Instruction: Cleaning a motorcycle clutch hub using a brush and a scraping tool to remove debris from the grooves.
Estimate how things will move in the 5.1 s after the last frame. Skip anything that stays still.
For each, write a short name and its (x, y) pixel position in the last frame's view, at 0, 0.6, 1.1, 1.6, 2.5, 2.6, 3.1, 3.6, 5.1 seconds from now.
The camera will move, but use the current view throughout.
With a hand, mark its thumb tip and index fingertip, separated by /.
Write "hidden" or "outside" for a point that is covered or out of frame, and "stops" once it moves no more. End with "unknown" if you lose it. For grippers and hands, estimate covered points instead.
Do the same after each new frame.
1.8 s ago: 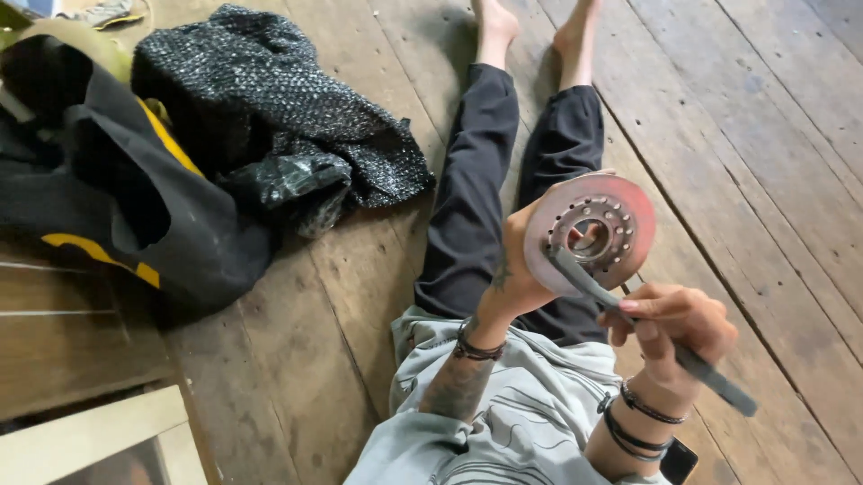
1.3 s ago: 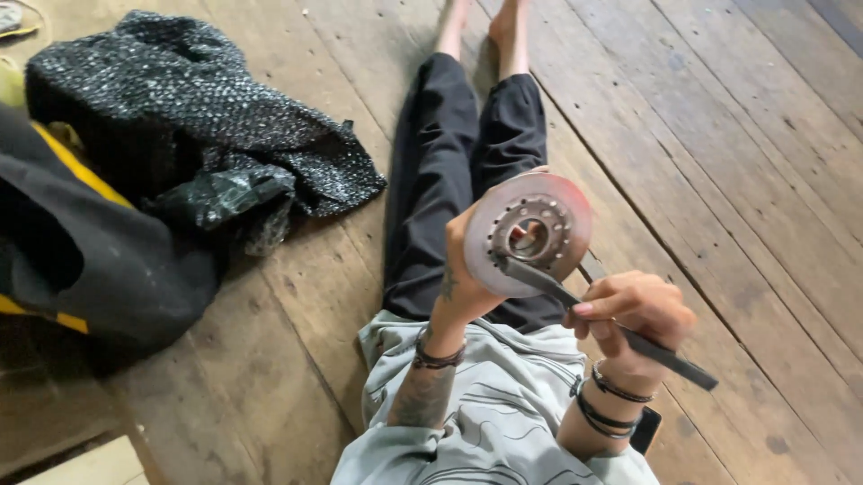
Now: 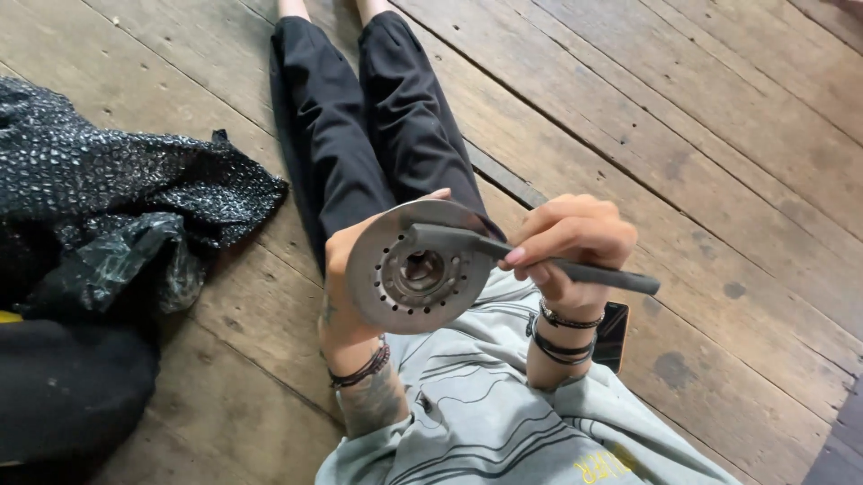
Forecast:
round metal clutch hub: (419, 267) (434, 275) (440, 269) (429, 254) (427, 255) (426, 254) (424, 255) (428, 254) (403, 249)
dark gray long-handled brush: (531, 259) (535, 272) (544, 245) (513, 257) (487, 274) (486, 272) (492, 273) (498, 272) (499, 295)
left hand: (505, 241)/(515, 190) (445, 267)/(449, 217) (443, 278)/(443, 221) (448, 267)/(444, 222) (451, 267)/(446, 222) (452, 269)/(445, 222) (452, 265)/(443, 220) (458, 261)/(447, 218) (447, 259)/(433, 219)
right hand: (522, 267)/(511, 263) (527, 273)/(521, 264) (543, 253)/(535, 245) (509, 266)/(503, 254) (477, 290)/(466, 276) (481, 288)/(469, 269) (480, 297)/(470, 282) (491, 287)/(480, 273) (481, 308)/(472, 298)

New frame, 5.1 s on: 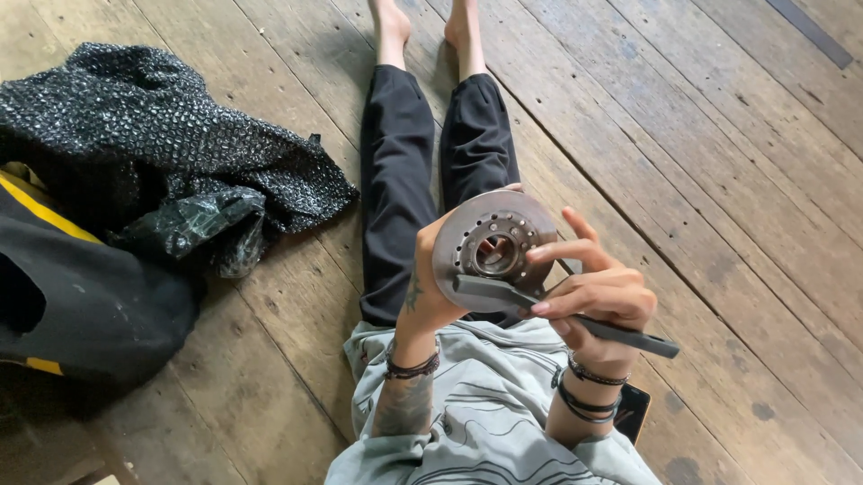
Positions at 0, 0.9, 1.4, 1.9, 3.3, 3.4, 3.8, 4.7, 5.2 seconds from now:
round metal clutch hub: (495, 251) (493, 246) (470, 243) (476, 246) (474, 244) (484, 249) (478, 248) (466, 246) (474, 246)
dark gray long-handled brush: (564, 314) (568, 311) (572, 307) (548, 313) (567, 314) (547, 322) (555, 318) (585, 305) (564, 316)
left hand: (532, 267)/(527, 232) (538, 259)/(531, 225) (522, 256)/(513, 223) (523, 258)/(513, 226) (525, 251)/(511, 223) (529, 253)/(515, 225) (526, 254)/(511, 227) (516, 244)/(498, 221) (517, 244)/(498, 221)
right hand: (547, 320)/(536, 313) (553, 318)/(540, 310) (558, 319)/(543, 308) (535, 322)/(523, 313) (552, 323)/(539, 313) (538, 330)/(524, 321) (544, 324)/(531, 314) (569, 316)/(556, 306) (553, 325)/(539, 314)

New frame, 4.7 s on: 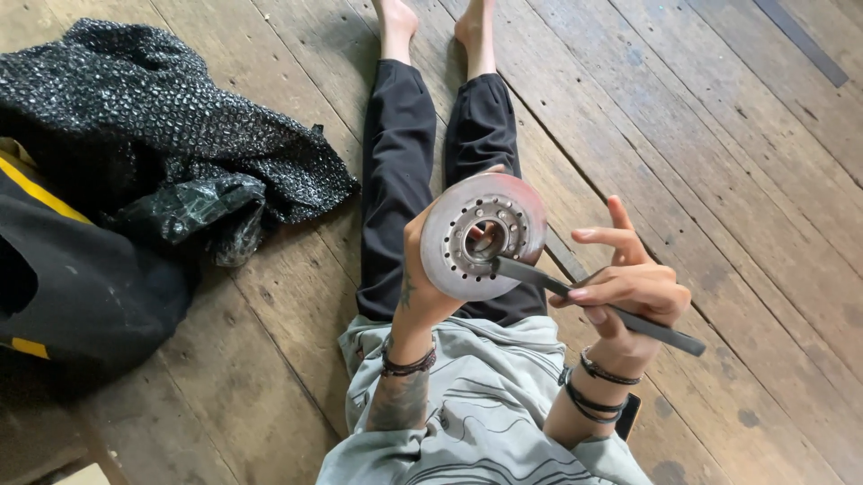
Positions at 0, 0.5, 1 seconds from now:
dark gray long-handled brush: (596, 302) (575, 311) (593, 301)
right hand: (581, 311)/(566, 301) (564, 320)/(549, 309) (579, 311)/(563, 299)

